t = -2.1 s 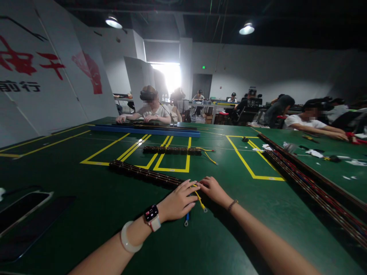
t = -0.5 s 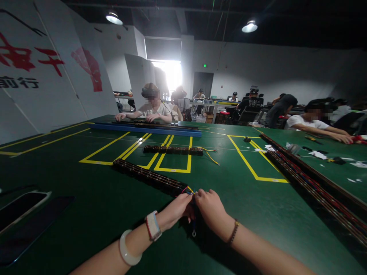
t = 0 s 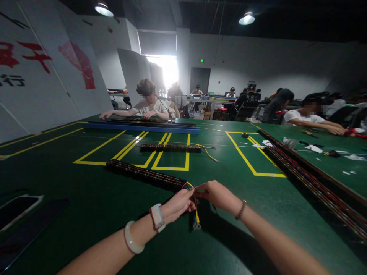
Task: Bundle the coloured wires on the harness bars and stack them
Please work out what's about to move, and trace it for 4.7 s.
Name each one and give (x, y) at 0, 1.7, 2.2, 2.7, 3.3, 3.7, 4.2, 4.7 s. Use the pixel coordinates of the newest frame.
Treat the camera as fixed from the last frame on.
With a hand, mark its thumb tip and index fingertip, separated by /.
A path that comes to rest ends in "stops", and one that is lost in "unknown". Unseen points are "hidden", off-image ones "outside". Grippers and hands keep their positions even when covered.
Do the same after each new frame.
left hand: (197, 189)/(197, 196) (196, 182)/(197, 190) (195, 183)/(197, 190) (196, 182)/(197, 190) (194, 182)/(196, 186) (193, 184)/(199, 189) (196, 187)/(199, 190) (195, 183)/(195, 191)

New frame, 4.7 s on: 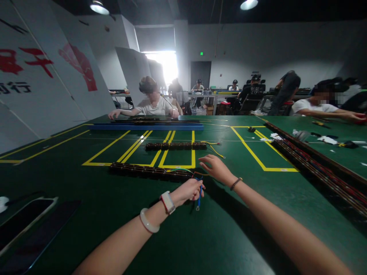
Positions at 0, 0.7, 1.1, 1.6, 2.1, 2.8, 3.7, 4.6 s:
short harness bar with yellow and blue wires: (151, 172) (152, 172) (151, 172) (152, 173) (152, 173) (165, 154) (170, 150) (170, 150)
long harness bar with red and blue wires: hidden hidden hidden hidden hidden hidden (338, 191) (325, 165)
left hand: (203, 181)/(204, 189) (195, 181)/(191, 182) (187, 171)/(189, 171) (207, 198)/(209, 194) (205, 203)/(203, 202) (177, 180)/(180, 182) (178, 181)/(181, 183) (179, 182)/(182, 184)
right hand: (200, 165)/(198, 162) (209, 177)/(209, 177) (209, 177)/(208, 177) (209, 175)/(208, 175) (188, 182)/(191, 174) (198, 155)/(200, 149) (312, 176)/(323, 176) (309, 166)/(312, 154)

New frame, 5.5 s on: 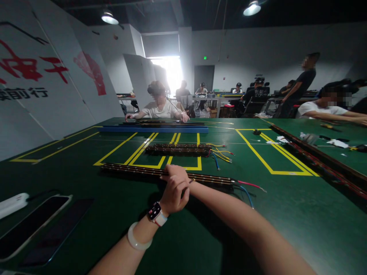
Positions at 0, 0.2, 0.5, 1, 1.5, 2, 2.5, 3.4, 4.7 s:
long harness bar with red and blue wires: (167, 176) (162, 172) (161, 173) (163, 174) (159, 174) (153, 173) stops
left hand: (186, 190)/(189, 186) (185, 189)/(188, 185) (184, 188)/(187, 182) (192, 185)/(195, 184) (224, 191)/(229, 203) (215, 185)/(224, 199) (217, 186)/(218, 194) (217, 187)/(221, 200) (220, 194)/(219, 210)
right hand: (162, 176)/(166, 173) (151, 177)/(157, 171) (154, 175)/(156, 171) (225, 181)/(225, 177) (225, 189)/(223, 189) (217, 193)/(216, 192) (215, 197)/(213, 194) (218, 178)/(223, 181) (218, 179)/(220, 180)

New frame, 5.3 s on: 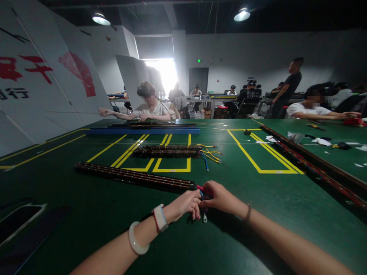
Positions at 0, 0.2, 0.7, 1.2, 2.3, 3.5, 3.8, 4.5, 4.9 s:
left hand: (201, 191)/(203, 203) (201, 189)/(206, 198) (203, 186)/(203, 192) (204, 191)/(204, 196) (203, 189)/(208, 199) (202, 189)/(198, 205) (205, 192)/(204, 208) (202, 187)/(204, 200) (204, 189)/(201, 201)
right hand: (203, 203)/(204, 193) (204, 197)/(204, 192) (204, 198)/(199, 192) (202, 210)/(195, 199) (211, 181)/(218, 183) (201, 201)/(200, 182) (203, 199)/(206, 193) (205, 197)/(202, 194) (202, 202)/(202, 200)

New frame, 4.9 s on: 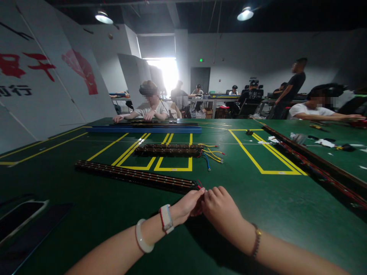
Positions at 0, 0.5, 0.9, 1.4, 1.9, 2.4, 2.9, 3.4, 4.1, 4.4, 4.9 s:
left hand: (206, 188)/(203, 200) (207, 188)/(210, 204) (210, 191)/(211, 204) (209, 194)/(207, 205) (207, 199)/(203, 210) (208, 190)/(204, 210) (205, 188)/(210, 198) (205, 187)/(205, 195) (207, 191)/(204, 204) (207, 189)/(207, 206) (208, 190)/(211, 202)
right hand: (204, 202)/(204, 200) (212, 187)/(219, 193) (213, 180)/(220, 182) (211, 182)/(215, 182) (211, 182)/(211, 182) (203, 202)/(205, 187) (205, 194)/(206, 191) (206, 204)/(200, 193) (207, 205)/(212, 208) (208, 204)/(214, 210) (212, 179)/(219, 184)

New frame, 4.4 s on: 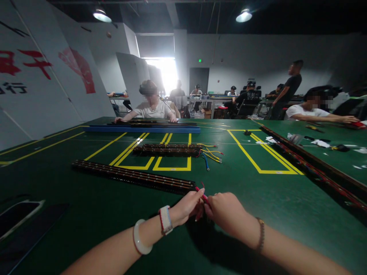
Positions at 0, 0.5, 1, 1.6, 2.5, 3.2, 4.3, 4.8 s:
left hand: (205, 189)/(205, 205) (206, 189)/(209, 201) (210, 193)/(211, 201) (208, 196)/(203, 209) (204, 189)/(208, 199) (206, 189)/(203, 198) (208, 191)/(210, 203) (207, 190)/(212, 199)
right hand: (206, 204)/(212, 209) (210, 178)/(217, 183) (209, 179)/(213, 181) (208, 181)/(208, 180) (204, 192)/(205, 191) (206, 206)/(201, 197) (213, 176)/(220, 178) (210, 179)/(213, 179)

